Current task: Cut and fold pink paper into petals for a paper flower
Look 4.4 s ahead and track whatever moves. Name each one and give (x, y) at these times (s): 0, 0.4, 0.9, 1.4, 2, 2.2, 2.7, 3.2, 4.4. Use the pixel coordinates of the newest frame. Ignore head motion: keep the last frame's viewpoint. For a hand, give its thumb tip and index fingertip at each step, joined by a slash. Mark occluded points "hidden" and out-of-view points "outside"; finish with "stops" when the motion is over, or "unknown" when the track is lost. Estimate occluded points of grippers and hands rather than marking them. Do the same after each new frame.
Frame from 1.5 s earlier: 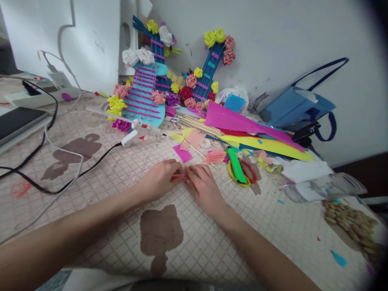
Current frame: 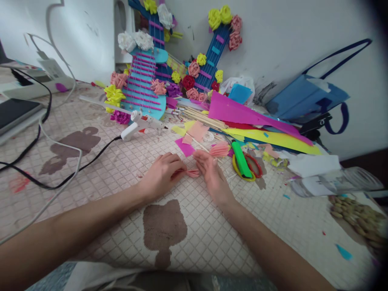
pleated pink paper: (190, 172) (190, 173) (186, 172) (187, 171) (186, 171) (186, 171) (185, 168) (189, 169) (195, 160)
left hand: (184, 171)/(186, 173) (184, 172)/(186, 174) (185, 172)/(186, 174) (183, 172)/(184, 173) (185, 172)/(184, 172) (185, 172)/(185, 172) (183, 169)/(183, 173) (184, 167)/(183, 169) (192, 161)/(190, 165)
right hand: (213, 160)/(197, 153) (213, 157)/(194, 151) (190, 173)/(189, 174) (190, 172)/(190, 175) (190, 173)/(190, 175) (190, 173)/(190, 175) (190, 170)/(190, 169) (243, 143)/(239, 144) (206, 158)/(203, 161)

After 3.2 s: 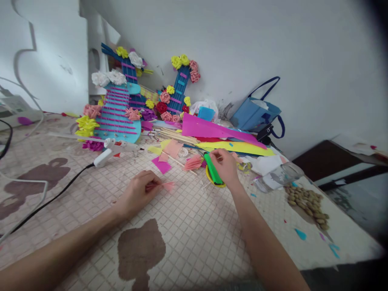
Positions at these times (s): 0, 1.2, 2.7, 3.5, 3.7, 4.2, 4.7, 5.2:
pleated pink paper: (166, 186) (168, 176) (169, 190) (169, 192) (169, 196) stops
small clear tape roll: hidden (174, 179) (168, 180) (169, 179) (169, 180) (168, 182) stops
left hand: (161, 185)/(161, 187) (165, 178)/(164, 182) (162, 187)/(163, 188) (161, 190)/(163, 190) stops
right hand: (211, 155)/(208, 157) (177, 174)/(176, 177) (177, 180)/(174, 181) (177, 181)/(175, 180) (175, 182)/(173, 180) (176, 183)/(174, 181) (174, 187)/(175, 185) (175, 189)/(173, 186)

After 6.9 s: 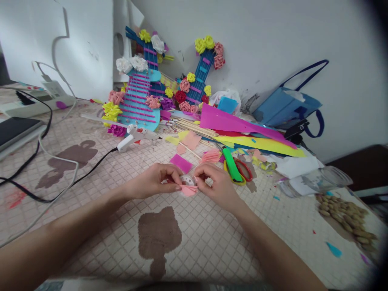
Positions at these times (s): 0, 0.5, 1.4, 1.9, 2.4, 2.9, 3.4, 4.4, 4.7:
pleated pink paper: (187, 189) (183, 176) (192, 193) (184, 180) (167, 152) (168, 175) (167, 178) (175, 168) (181, 161)
small clear tape roll: (188, 180) (189, 180) (190, 175) (187, 172) (164, 154) (172, 169) (177, 175) (189, 175) (181, 183)
small magenta paper piece: (181, 163) (181, 163) (181, 163) (181, 163) (179, 176) (191, 139) (188, 141) stops
left hand: (181, 189)/(180, 190) (178, 181)/(177, 184) (185, 189)/(188, 191) (180, 181)/(176, 184) (163, 158)/(160, 159) (166, 177)/(161, 179) (160, 181)/(159, 182) (174, 171)/(172, 173) (176, 163)/(175, 165)
right hand: (197, 179)/(195, 181) (196, 175)/(197, 179) (196, 172)/(198, 175) (199, 168)/(200, 172) (189, 178)/(189, 175) (195, 141)/(192, 141) (191, 147)/(188, 152) (196, 172)/(196, 173) (185, 179)/(183, 179)

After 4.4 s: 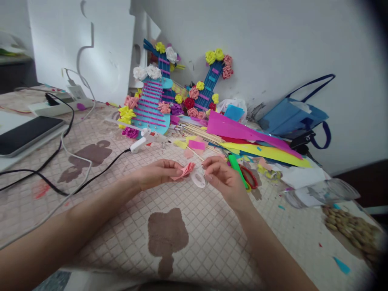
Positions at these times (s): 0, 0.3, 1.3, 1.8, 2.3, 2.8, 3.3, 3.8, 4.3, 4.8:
pleated pink paper: (185, 171) (191, 165) (185, 172) (184, 173) (188, 177) (188, 177) (191, 180) (193, 172) stops
small clear tape roll: (198, 179) (190, 186) (189, 184) (188, 185) (186, 188) (188, 192) (191, 195) (187, 187) (186, 186) (189, 187)
left hand: (184, 174)/(182, 176) (186, 166)/(185, 168) (187, 174)/(189, 175) (185, 175)/(188, 177) (186, 177)/(189, 179) (188, 180)/(188, 180) (190, 180)/(187, 182) (189, 172)/(186, 173) stops
right hand: (205, 176)/(205, 177) (195, 182)/(192, 182) (194, 176)/(191, 177) (193, 176)/(190, 179) (190, 178)/(193, 175) (189, 178)/(193, 174) (193, 174)/(192, 173) (190, 178)/(189, 174) (186, 181)/(184, 172) (193, 174)/(192, 175)

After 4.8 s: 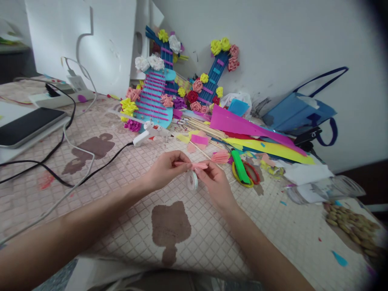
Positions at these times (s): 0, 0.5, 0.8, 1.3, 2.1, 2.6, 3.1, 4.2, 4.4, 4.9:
pleated pink paper: (197, 166) (196, 168) (196, 168) (198, 170) (194, 163) (194, 164) (189, 170) (190, 167) (191, 169) (193, 170)
right hand: (196, 168)/(196, 169) (196, 171)/(194, 165) (195, 174)/(195, 163) (197, 171)/(197, 169) (196, 169)/(189, 167) (185, 177)/(187, 166) (199, 173)/(191, 169) (198, 172)/(193, 172) stops

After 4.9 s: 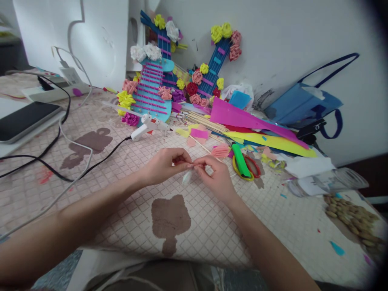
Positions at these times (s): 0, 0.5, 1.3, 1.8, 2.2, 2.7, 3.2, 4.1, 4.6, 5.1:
pleated pink paper: (192, 164) (191, 165) (191, 158) (186, 161) (186, 166) (190, 165) (191, 165) (186, 151) (187, 151) (190, 150)
small clear tape roll: (187, 177) (187, 179) (190, 172) (189, 169) (188, 174) (189, 175) (187, 177) (190, 163) (188, 162) (187, 159)
left hand: (193, 166)/(190, 167) (192, 165)/(188, 167) (192, 162)/(183, 167) (190, 160)/(180, 168) (190, 163)/(186, 165) (192, 165)/(186, 167) (189, 166)/(189, 168) (185, 153)/(181, 160) (184, 153)/(183, 157) (184, 149)/(186, 150)
right hand: (196, 167)/(193, 168) (195, 167)/(192, 166) (197, 164)/(200, 156) (189, 171)/(197, 153) (196, 169)/(192, 160) (196, 168)/(189, 167) (197, 167)/(192, 162) (189, 170)/(188, 169) (190, 170)/(187, 168) (190, 169)/(186, 160)

